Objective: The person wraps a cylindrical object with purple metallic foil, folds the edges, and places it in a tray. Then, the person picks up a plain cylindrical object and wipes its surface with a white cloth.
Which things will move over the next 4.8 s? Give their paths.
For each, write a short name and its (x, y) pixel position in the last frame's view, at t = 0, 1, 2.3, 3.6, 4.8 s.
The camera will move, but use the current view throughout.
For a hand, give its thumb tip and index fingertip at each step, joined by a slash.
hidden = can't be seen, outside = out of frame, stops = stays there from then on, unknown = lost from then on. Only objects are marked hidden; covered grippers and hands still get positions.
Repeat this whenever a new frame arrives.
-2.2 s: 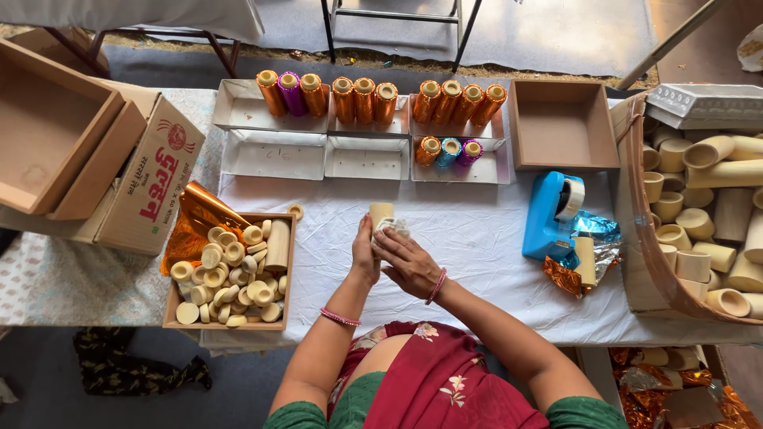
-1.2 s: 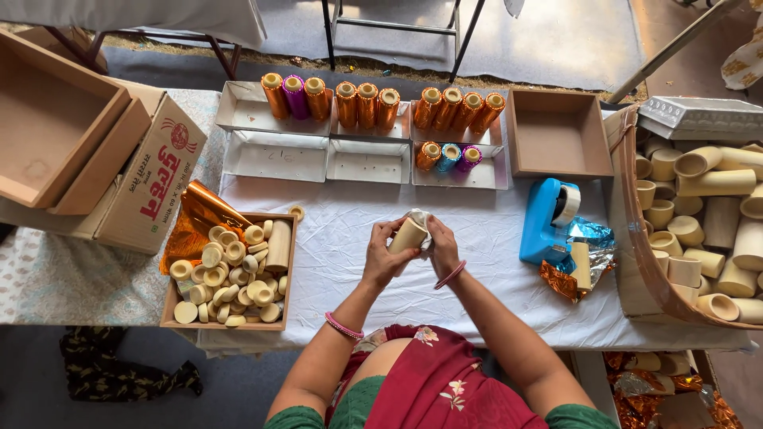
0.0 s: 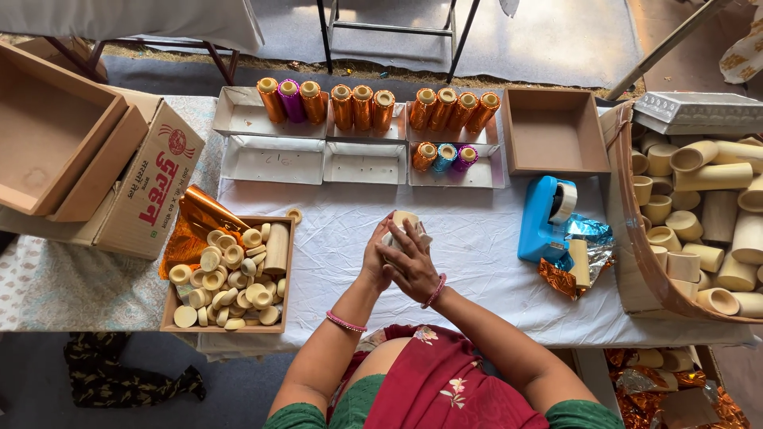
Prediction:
plain beige cardboard cylinder: (399, 234) (404, 240) (378, 226) (393, 231) (397, 242)
white cloth: (416, 237) (405, 222) (396, 243) (415, 225) (390, 262)
left hand: (389, 222)/(399, 213) (417, 254)/(404, 226) (365, 209)/(361, 214) (405, 238)/(397, 215) (388, 235)/(399, 235)
right hand: (394, 251)/(389, 231) (409, 214)/(402, 216) (393, 253)/(396, 250) (410, 226)/(405, 207) (402, 253)/(391, 240)

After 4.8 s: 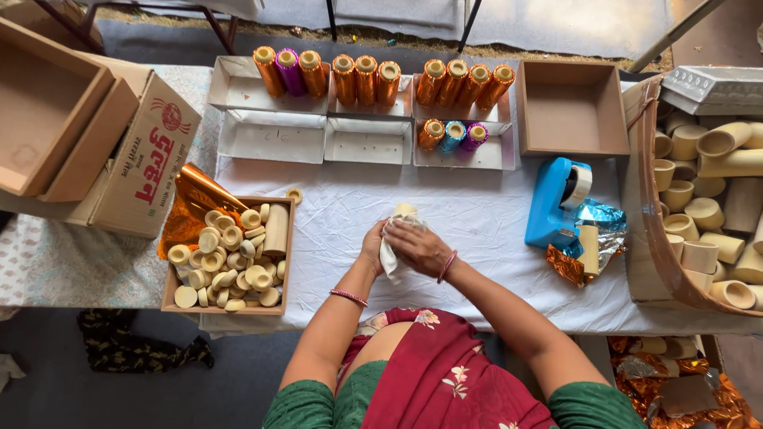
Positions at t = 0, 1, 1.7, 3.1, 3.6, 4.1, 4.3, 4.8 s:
white cloth: (392, 248) (414, 216) (407, 221) (422, 216) (428, 207) (412, 222) (409, 220) (403, 245)
right hand: (404, 239)/(393, 226) (394, 246)/(389, 219) (393, 258)/(396, 214) (407, 232)/(403, 216) (411, 222)/(407, 201) (426, 214)/(419, 202) (401, 228)/(398, 205) (398, 234)/(394, 207)

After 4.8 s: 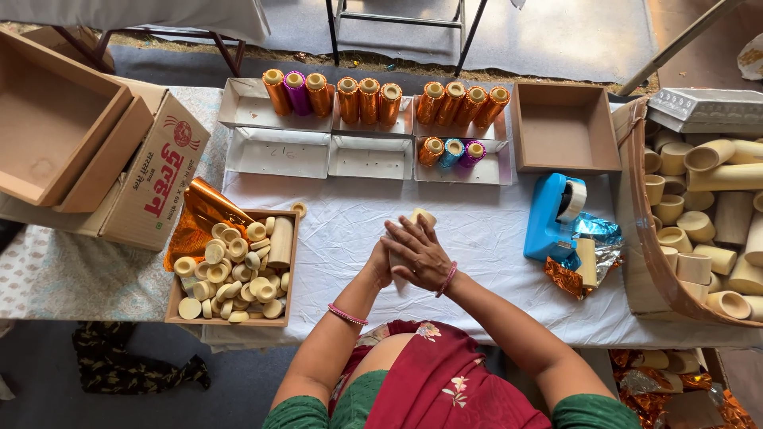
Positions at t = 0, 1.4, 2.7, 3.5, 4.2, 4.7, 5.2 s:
plain beige cardboard cylinder: (412, 235) (412, 238) (395, 222) (392, 225) (391, 226) (392, 224) (389, 232)
white cloth: (404, 257) (437, 222) (422, 238) (417, 239) (417, 240) (425, 234) (402, 230)
left hand: (398, 224)/(417, 228) (405, 225)/(407, 217) (386, 216)/(384, 211) (386, 217)/(383, 214) (386, 216)/(383, 213) (395, 223)/(371, 210) (384, 215)/(377, 219)
right hand: (400, 247)/(396, 220) (427, 211)/(415, 207) (419, 231)/(409, 217) (415, 231)/(406, 216) (418, 230)/(409, 214) (422, 220)/(420, 221) (403, 244)/(401, 227)

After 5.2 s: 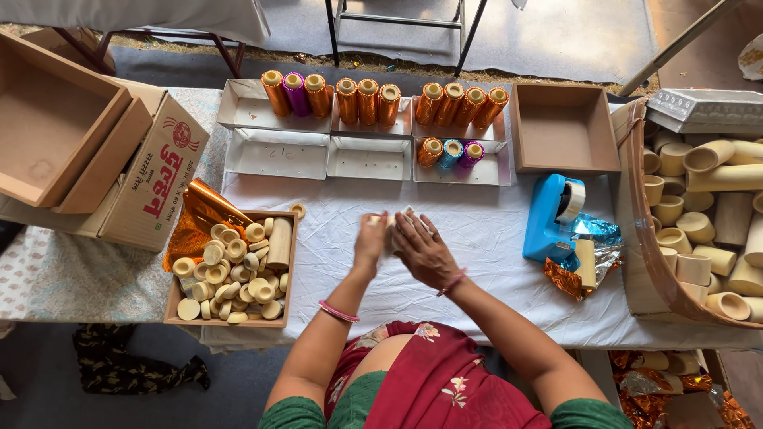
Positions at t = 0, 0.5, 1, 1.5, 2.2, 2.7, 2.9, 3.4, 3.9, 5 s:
plain beige cardboard cylinder: (389, 231) (392, 237) (392, 239) (391, 240) (397, 230) (390, 232) (390, 230) (388, 233) (394, 238) (407, 234)
white cloth: (401, 229) (400, 252) (416, 245) (411, 248) (429, 236) (416, 240) (413, 235) (416, 236) (419, 234) (416, 219)
left hand: (383, 214)/(376, 218) (384, 217)/(386, 223) (381, 213)/(385, 220) (372, 212)/(380, 226) (372, 213)/(381, 225) (374, 213)/(375, 220) (375, 215)/(372, 222) (379, 219)/(377, 220) (398, 228)/(386, 201) (411, 247)/(402, 224)
right hand: (402, 242)/(400, 226) (404, 264)/(395, 239) (410, 259)/(399, 245) (413, 246)/(407, 221) (411, 235)/(408, 225) (419, 239)/(418, 231) (421, 236)/(417, 220) (405, 245)/(397, 232) (409, 229)/(404, 214) (406, 217)/(399, 212)

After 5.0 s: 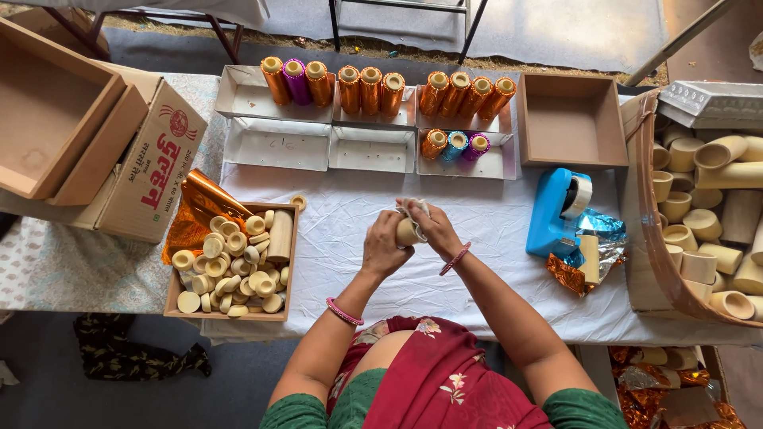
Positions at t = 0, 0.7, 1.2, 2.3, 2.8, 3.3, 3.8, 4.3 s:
plain beige cardboard cylinder: (408, 230) (397, 228) (399, 228) (397, 230) (397, 247) (391, 237) (391, 245) (390, 249)
white cloth: (417, 214) (387, 241) (394, 256) (402, 238) (406, 228) (401, 237) (392, 229) (388, 252)
left hand: (412, 243)/(403, 220) (382, 214)/(394, 199) (381, 210)/(400, 213) (386, 216)/(402, 214) (389, 226)/(401, 223) stops
right hand: (407, 212)/(400, 207) (387, 241)/(387, 212) (381, 250)/(371, 231) (386, 245)/(376, 230) (397, 229)/(389, 212) (386, 244)/(378, 226) (386, 234)/(380, 219) (387, 236)/(381, 218)

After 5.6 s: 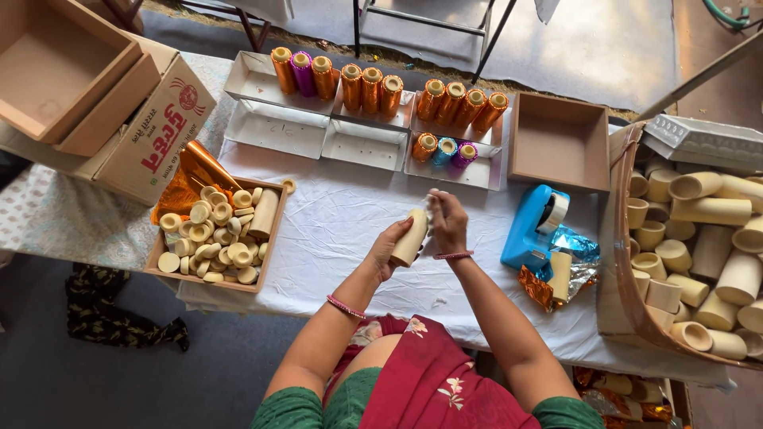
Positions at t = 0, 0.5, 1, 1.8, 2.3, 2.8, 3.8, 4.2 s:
plain beige cardboard cylinder: (410, 237) (401, 238) (377, 233) (389, 241) (367, 216) (378, 214) (392, 226) (396, 243)
white cloth: (430, 218) (406, 209) (385, 197) (389, 209) (382, 236) (394, 250) (413, 250) (397, 218)
left hand: (406, 217)/(416, 222) (399, 217)/(410, 219) (374, 212)/(386, 213) (385, 219)/(397, 220) (362, 198)/(364, 199) (370, 205)/(358, 196) (382, 218)/(380, 216) (408, 249)/(395, 222)
right hand: (428, 204)/(425, 195) (408, 209)/(406, 205) (383, 200)/(382, 185) (387, 205)/(384, 195) (377, 245)/(371, 232) (400, 217)/(398, 206) (400, 230)/(395, 220) (394, 220)/(401, 218)

